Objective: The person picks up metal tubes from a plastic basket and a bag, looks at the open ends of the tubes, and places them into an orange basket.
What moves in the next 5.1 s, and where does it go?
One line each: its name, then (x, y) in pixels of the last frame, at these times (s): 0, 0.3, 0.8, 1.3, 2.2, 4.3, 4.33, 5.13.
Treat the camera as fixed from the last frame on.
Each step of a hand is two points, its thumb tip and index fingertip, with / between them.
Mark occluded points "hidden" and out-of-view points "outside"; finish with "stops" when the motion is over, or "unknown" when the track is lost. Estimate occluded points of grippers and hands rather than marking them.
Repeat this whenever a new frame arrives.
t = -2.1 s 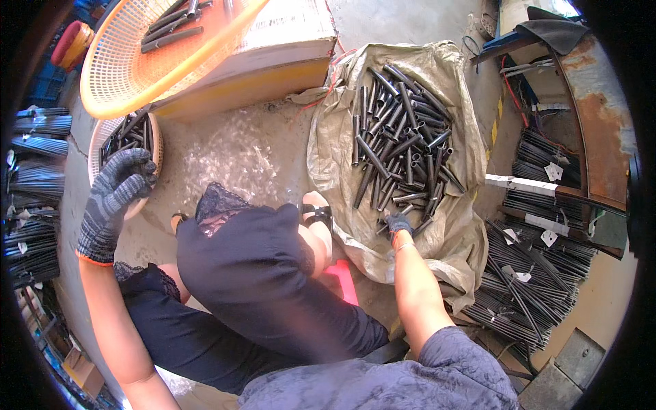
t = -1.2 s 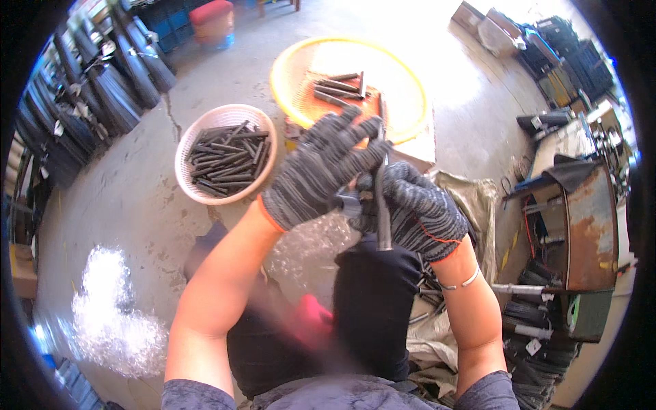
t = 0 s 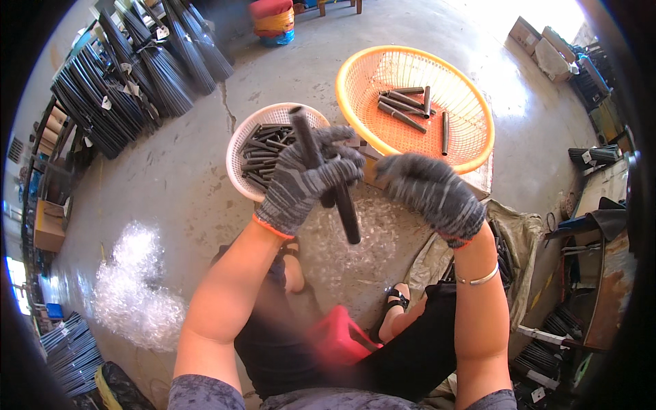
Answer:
pair of dark metal tubes: (326, 174) (327, 160) (343, 170) (359, 177) (358, 171) (364, 157) (364, 158) (362, 184)
small flat blade: hidden (341, 228) (400, 148) (390, 154) (385, 156) (380, 142) (380, 142) (431, 124)
left hand: (350, 164)/(349, 137) (342, 146)/(342, 125) (360, 183)/(365, 152) (374, 198)/(369, 174) (374, 200)/(378, 173) (354, 182)/(357, 147) (355, 183)/(358, 147) (369, 206)/(371, 189)
right hand: (394, 185)/(388, 175) (354, 232)/(350, 222) (400, 163)/(400, 151) (394, 170)/(393, 155) (395, 160)/(397, 152) (385, 151)/(389, 147) (385, 151)/(389, 147) (431, 133)/(434, 129)

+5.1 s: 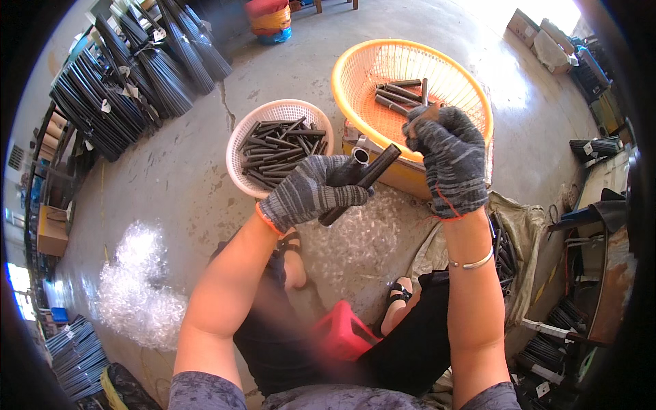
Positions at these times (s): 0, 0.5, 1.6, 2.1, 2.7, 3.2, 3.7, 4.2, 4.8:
pair of dark metal tubes: (359, 176) (343, 166) (365, 166) (359, 168) (350, 168) (327, 164) (352, 129) (410, 111) (410, 111)
small flat blade: (426, 114) (389, 153) (373, 142) (390, 149) (510, 104) (428, 145) (332, 195) (380, 134) (535, 150)
left hand: (366, 198)/(369, 181) (355, 188)/(357, 177) (362, 175)/(364, 149) (363, 188)/(363, 159) (346, 187)/(347, 167) (341, 157)/(344, 141) (349, 142)/(346, 129) (348, 155)/(350, 140) (334, 155)/(345, 139)
right hand: (427, 122)/(429, 119) (407, 169)/(408, 162) (381, 152)/(380, 141) (398, 138)/(398, 133) (503, 111)/(507, 105) (376, 188)/(371, 178) (346, 185)/(345, 179) (385, 141)/(384, 132) (540, 166)/(536, 157)

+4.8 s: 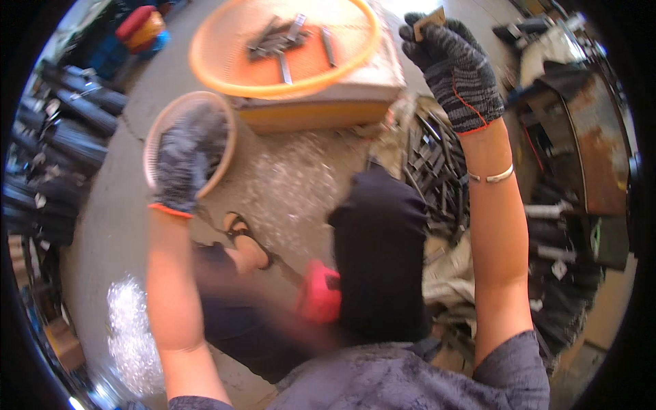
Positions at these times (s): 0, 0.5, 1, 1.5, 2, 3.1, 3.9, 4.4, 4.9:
pair of dark metal tubes: hidden (431, 261) (422, 263) (449, 228) (435, 223) (193, 115) (225, 130) (234, 132) (226, 152)
small flat blade: (428, 23) (447, 143) (446, 197) (444, 224) (420, 224) hidden (246, 97) (245, 105) (237, 106)
left hand: (206, 132)/(212, 111) (216, 130)/(228, 116) (238, 137)/(243, 126) (251, 144)/(252, 130) (261, 145)/(261, 129) (186, 129)/(176, 118) (246, 145)/(243, 129) (248, 152)/(245, 132) (244, 161)/(247, 132)
right hand: (442, 37)/(433, 30) (438, 250)/(441, 252) (405, 270)/(408, 270) (441, 226)/(444, 226) (418, 224)/(420, 223) (268, 147)/(275, 141) (262, 103)/(254, 92) (261, 103)/(259, 99) (249, 112)/(246, 106)

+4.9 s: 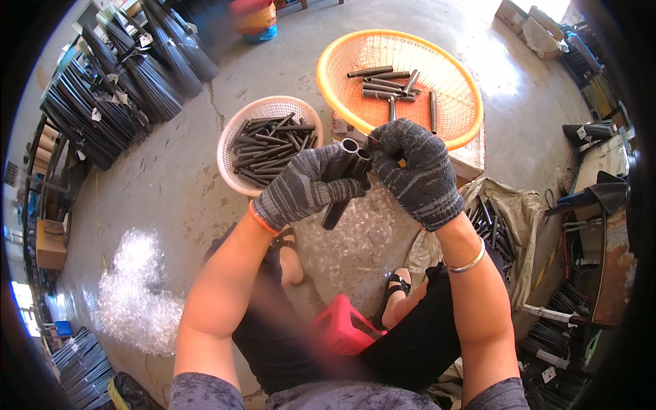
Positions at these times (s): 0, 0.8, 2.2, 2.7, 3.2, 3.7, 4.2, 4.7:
pair of dark metal tubes: (345, 176) (336, 186) (332, 174) (339, 161) (346, 165) (336, 193) (333, 177) (324, 159)
small flat blade: (373, 143) (440, 104) (378, 144) (370, 149) (364, 153) (420, 120) (472, 91) (321, 218)
left hand: (359, 192)/(368, 168) (349, 200)/(356, 177) (351, 183)/(351, 159) (354, 180)/(359, 152) (355, 185)/(360, 163) (348, 195)/(360, 179) (344, 184)/(349, 166) (327, 144)/(334, 126)
right hand: (380, 154)/(381, 147) (434, 112)/(434, 112) (380, 158)/(384, 149) (376, 152)/(377, 143) (370, 153)/(375, 146) (383, 131)/(389, 127) (460, 97)/(464, 93) (325, 229)/(328, 220)

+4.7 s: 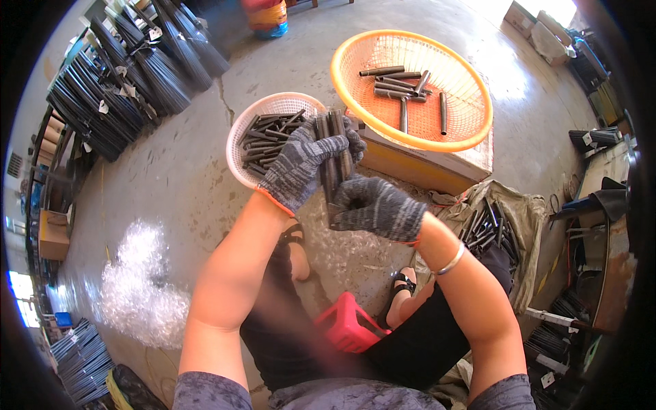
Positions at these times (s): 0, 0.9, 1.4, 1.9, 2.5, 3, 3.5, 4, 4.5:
pair of dark metal tubes: (334, 156) (430, 95) (431, 105) (431, 105) hidden hidden hidden hidden hidden
small flat blade: (334, 213) (460, 94) (562, 123) hidden hidden hidden hidden hidden hidden
beige woven sack of metal tubes: (490, 228) (490, 228) (490, 228) (490, 228) (490, 228) (490, 228) (490, 228) (521, 254) (518, 255)
left hand: (343, 140)/(349, 122) (341, 135)/(347, 122) (345, 141)/(354, 129) (335, 149)/(343, 137) (353, 169)/(353, 156) (351, 179)/(350, 163) (354, 188)/(353, 172) (358, 195)/(355, 178) (373, 201)/(372, 181)
right hand: (338, 224)/(341, 215) (462, 104)/(465, 90) (558, 143)/(560, 130) (465, 318)/(464, 321) (463, 312)/(467, 313) (489, 308)/(493, 307) (488, 301)/(492, 302) (502, 313)/(505, 315) (520, 309)/(520, 308)

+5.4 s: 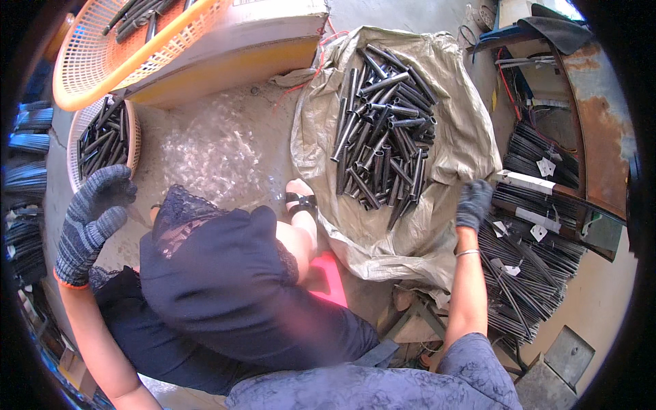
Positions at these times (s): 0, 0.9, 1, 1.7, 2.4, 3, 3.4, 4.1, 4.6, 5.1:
pair of dark metal tubes: hidden hidden hidden hidden (427, 181) (406, 185) (440, 166) hidden (31, 204) (36, 218)
small flat blade: hidden hidden hidden hidden hidden hidden hidden hidden (80, 252) (22, 185)
left hand: (125, 214)/(124, 170) (134, 204)/(134, 167) (135, 204)/(135, 167) (139, 207)/(138, 169) (137, 211)/(136, 172) (130, 213)/(128, 167) (126, 197)/(117, 151) (43, 200)/(24, 186) (24, 211)/(24, 175) (44, 223)/(33, 196)
right hand: (464, 185)/(470, 184) (405, 182)/(404, 180) (405, 181)/(404, 179) (405, 156)/(405, 154) (407, 187)/(406, 187) (394, 192)/(396, 196) (427, 176)/(432, 174) (30, 242)/(41, 222) (87, 252)/(76, 242) (31, 193)/(23, 183)

